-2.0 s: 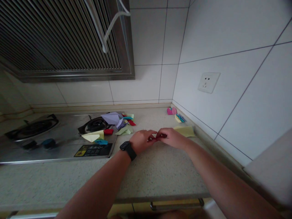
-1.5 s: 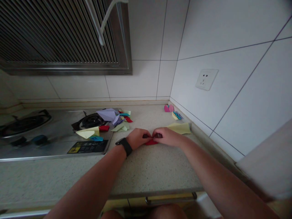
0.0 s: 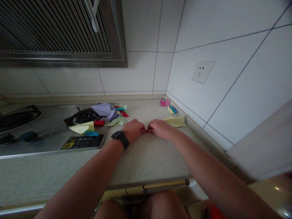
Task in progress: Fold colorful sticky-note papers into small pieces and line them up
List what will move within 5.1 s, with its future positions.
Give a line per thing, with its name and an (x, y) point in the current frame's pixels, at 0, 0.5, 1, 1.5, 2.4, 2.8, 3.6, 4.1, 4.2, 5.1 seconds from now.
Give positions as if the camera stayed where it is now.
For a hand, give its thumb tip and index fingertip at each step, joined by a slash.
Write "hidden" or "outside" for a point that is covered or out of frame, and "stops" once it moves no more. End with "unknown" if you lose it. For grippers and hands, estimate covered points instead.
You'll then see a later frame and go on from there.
red folded sticky-note paper: (146, 131) (147, 131) (147, 132) (146, 130) (146, 130) (148, 130) (148, 119) (149, 122) (149, 123) (147, 127)
left hand: (145, 131)/(145, 131) (145, 132)/(144, 132) (146, 132)/(145, 131) (143, 130)/(143, 130) (143, 130)/(144, 131) (145, 130)/(145, 131) (144, 121)/(145, 121) (146, 122)/(146, 123) (146, 122)/(146, 124) (146, 127)/(145, 130)
right hand: (149, 130)/(148, 131) (149, 132)/(149, 132) (150, 133)/(150, 130) (151, 130)/(150, 131) (150, 130)/(149, 130) (150, 130)/(148, 130) (149, 123)/(149, 122) (148, 122)/(149, 126) (148, 122)/(148, 126) (147, 127)/(146, 129)

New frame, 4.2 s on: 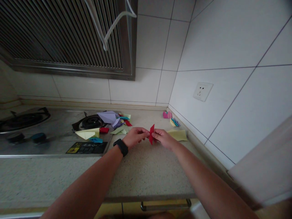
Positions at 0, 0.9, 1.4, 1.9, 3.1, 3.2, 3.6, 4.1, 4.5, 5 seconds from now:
red folded sticky-note paper: (151, 134) (150, 138) (149, 137) (149, 138) (150, 135) (150, 135) (148, 132) (148, 131) (147, 130) (145, 128)
left hand: (150, 134)/(149, 135) (148, 138)/(147, 141) (148, 137)/(146, 142) (148, 140)/(145, 146) (148, 138)/(147, 143) (148, 137)/(147, 143) (147, 134)/(148, 137) (145, 129)/(147, 134) (144, 130)/(146, 134) (141, 127)/(144, 131)

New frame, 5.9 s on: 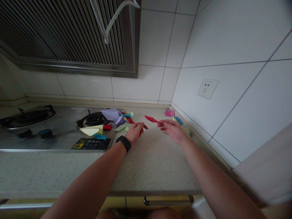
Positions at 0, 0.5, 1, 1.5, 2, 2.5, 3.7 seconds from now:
red folded sticky-note paper: (152, 119) (160, 112) (176, 110) (174, 120) stops
left hand: (144, 122)/(148, 129) (147, 126)/(149, 133) (149, 129)/(150, 136) (150, 129)/(150, 139) stops
right hand: (164, 124)/(161, 122) (174, 118)/(171, 116) (179, 118)/(176, 114) (174, 124)/(175, 126) (173, 124)/(177, 126) (173, 123)/(177, 127) (174, 122)/(177, 127)

